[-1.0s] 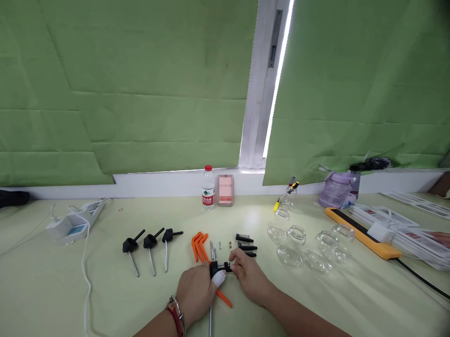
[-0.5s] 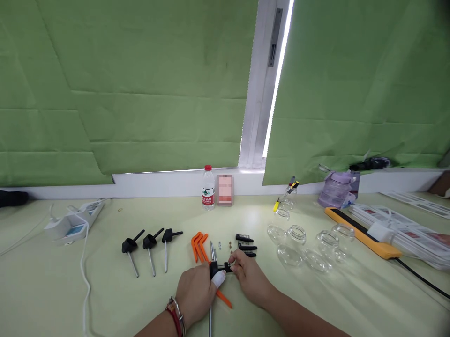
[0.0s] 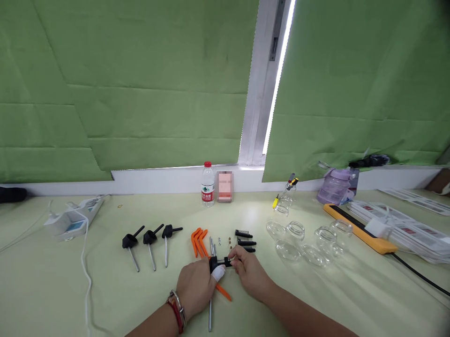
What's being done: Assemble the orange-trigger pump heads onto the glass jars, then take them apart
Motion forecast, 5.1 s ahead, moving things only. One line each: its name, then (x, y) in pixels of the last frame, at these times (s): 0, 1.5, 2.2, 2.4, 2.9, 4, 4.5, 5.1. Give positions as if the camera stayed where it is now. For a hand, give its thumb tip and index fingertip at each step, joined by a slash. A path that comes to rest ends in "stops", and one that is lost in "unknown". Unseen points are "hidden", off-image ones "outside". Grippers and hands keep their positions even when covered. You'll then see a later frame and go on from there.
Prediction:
black pump head with metal tube: (213, 264) (214, 264) (210, 263) (206, 261) (237, 309) (233, 293) stops
orange trigger lever: (222, 290) (222, 291) (218, 290) (214, 289) outside (220, 335) stops
black nozzle with spring: (228, 262) (228, 262) (228, 261) (232, 256) (237, 253) (246, 253) (251, 251) (240, 269)
thin metal pin: (221, 261) (221, 261) (220, 259) (218, 256) (253, 321) (247, 302) stops
left hand: (221, 264)/(212, 273) (221, 265)/(211, 272) (217, 263)/(207, 272) (212, 259)/(204, 270) (241, 325)/(239, 306) (235, 305)/(232, 293) stops
right hand: (235, 262)/(231, 261) (235, 264)/(228, 261) (234, 263)/(230, 260) (238, 256)/(237, 258) (242, 253)/(241, 257) (250, 248)/(252, 253) (254, 247)/(255, 251) (244, 267)/(248, 264)

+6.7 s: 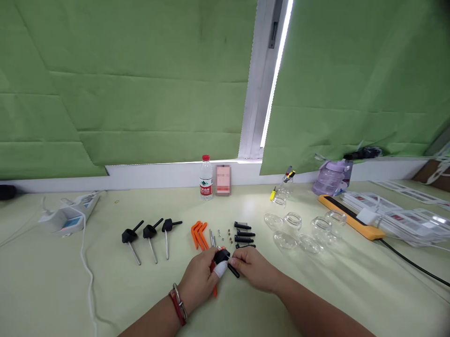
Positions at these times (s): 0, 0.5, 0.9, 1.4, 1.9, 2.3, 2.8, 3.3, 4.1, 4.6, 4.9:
black pump head with metal tube: (221, 257) (212, 302) (205, 323) (199, 313) (201, 312) (199, 304) (212, 263) (235, 251) (185, 229) (179, 230) (184, 232)
orange trigger lever: (214, 288) (241, 274) (243, 285) (237, 275) (235, 275) (232, 268) (217, 252) (189, 232) (190, 243) (192, 261) (192, 261)
thin metal pin: (231, 256) (231, 265) (224, 237) (219, 239) stops
left hand: (224, 262)/(223, 262) (235, 294)/(233, 283) (235, 307)/(238, 291) (230, 299)/(227, 285) (230, 300)/(226, 285) (228, 291)/(225, 277) (221, 263)/(222, 248) (190, 236)/(190, 233) (184, 235)/(180, 219) (179, 237)/(174, 225) (178, 239)/(177, 227)
right hand: (230, 260)/(242, 272) (227, 260)/(235, 267) (228, 238)/(230, 243) (220, 240)/(225, 244) (224, 251)/(225, 256) (223, 241)/(220, 245) (233, 251)/(231, 249) (241, 247)/(235, 240) (240, 248)/(236, 239) (252, 239)/(249, 232) (249, 244)/(247, 233)

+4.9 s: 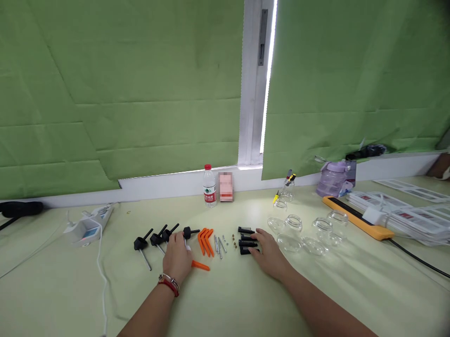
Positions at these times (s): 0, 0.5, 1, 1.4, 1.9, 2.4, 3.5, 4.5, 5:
orange trigger lever: (200, 265) (208, 270) (200, 237) (204, 231) (200, 234) stops
group of orange trigger levers: (205, 240) (205, 240) (205, 240) (212, 234) (209, 231) stops
black nozzle with spring: (246, 251) (245, 251) (244, 250) (241, 242) hidden hidden hidden hidden hidden
group of black nozzles with springs: (247, 237) (247, 237) (247, 237) (242, 231) (241, 227) (242, 227) (245, 225) stops
group of thin metal pins: (217, 246) (217, 246) (217, 246) (217, 246) (217, 246) (217, 246) (222, 242) (229, 240) (229, 240)
left hand: (185, 244)/(184, 233) (207, 259)/(206, 263) (208, 257)/(209, 247) (214, 259)/(214, 240) (222, 270)/(224, 246) (222, 270)/(225, 245) (234, 280)/(231, 251) unknown
right hand: (253, 248)/(251, 237) (252, 249)/(250, 239) (251, 247)/(251, 233) (240, 244)/(239, 230) (240, 234)/(237, 224) (236, 247)/(232, 233) (233, 251)/(226, 251) (233, 247)/(228, 248) (234, 246)/(229, 241)

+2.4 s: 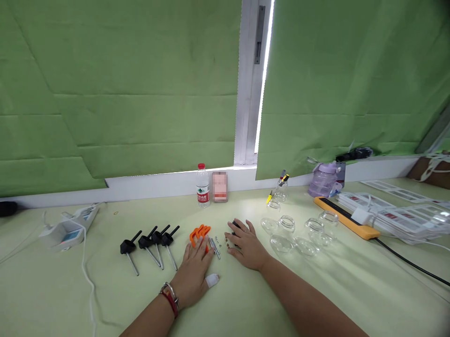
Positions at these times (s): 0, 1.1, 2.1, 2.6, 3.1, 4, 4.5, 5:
black pump head with metal tube: (167, 240) (167, 240) (167, 240) (167, 240) (167, 240) (165, 241) (176, 238) (178, 236)
black pump head with metal tube: (156, 238) (156, 238) (156, 238) (156, 238) (156, 238) (155, 237) (166, 236) (167, 235)
black pump head with metal tube: (145, 242) (145, 242) (145, 242) (145, 242) (145, 242) (144, 239) (155, 236) (157, 235)
black pump head with metal tube: (127, 247) (127, 247) (127, 247) (127, 247) (127, 247) (135, 242) (145, 238) (147, 237)
group of thin metal pins: (214, 247) (215, 244) (222, 242) stops
left hand: (214, 274)/(217, 248) (227, 284)/(224, 253) unknown
right hand: (229, 249)/(225, 235) (226, 254)/(218, 254) (226, 250)/(221, 250) (227, 249)/(222, 243) (230, 246)/(224, 239) (246, 228)/(245, 220) (239, 234)/(242, 222) unknown

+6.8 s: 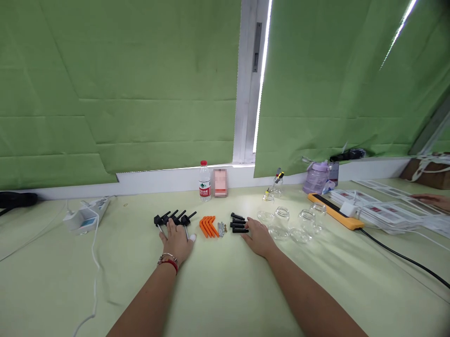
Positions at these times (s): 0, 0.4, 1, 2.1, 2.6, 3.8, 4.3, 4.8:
black pump head with metal tube: (185, 221) (185, 221) (185, 220) (220, 235) (208, 252) (201, 249) stops
left hand: (192, 234)/(183, 234) (192, 234)/(184, 235) (185, 235)/(184, 237) (219, 259)/(224, 256) (216, 259)/(215, 251) (207, 254)/(205, 248) stops
right hand: (244, 234)/(245, 229) (244, 234)/(244, 229) (244, 234)/(244, 229) (223, 244)/(219, 254) (221, 251)/(220, 254) (236, 241)/(229, 238) (234, 240)/(233, 241) (234, 239)/(235, 237)

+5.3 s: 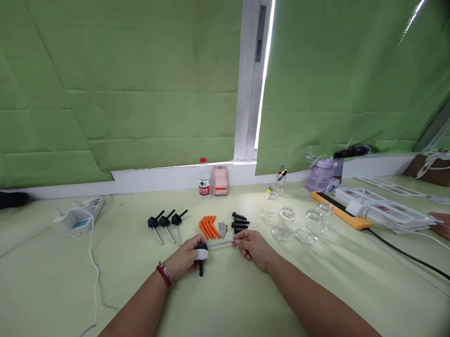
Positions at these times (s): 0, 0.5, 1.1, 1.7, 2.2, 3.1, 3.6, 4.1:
right hand: (236, 241)/(236, 239) (236, 242)/(235, 240) (234, 240)/(236, 242) (234, 237)/(237, 247) (233, 236)/(237, 248) (234, 237)/(237, 248) (234, 236)/(236, 249) (234, 240)/(235, 241)

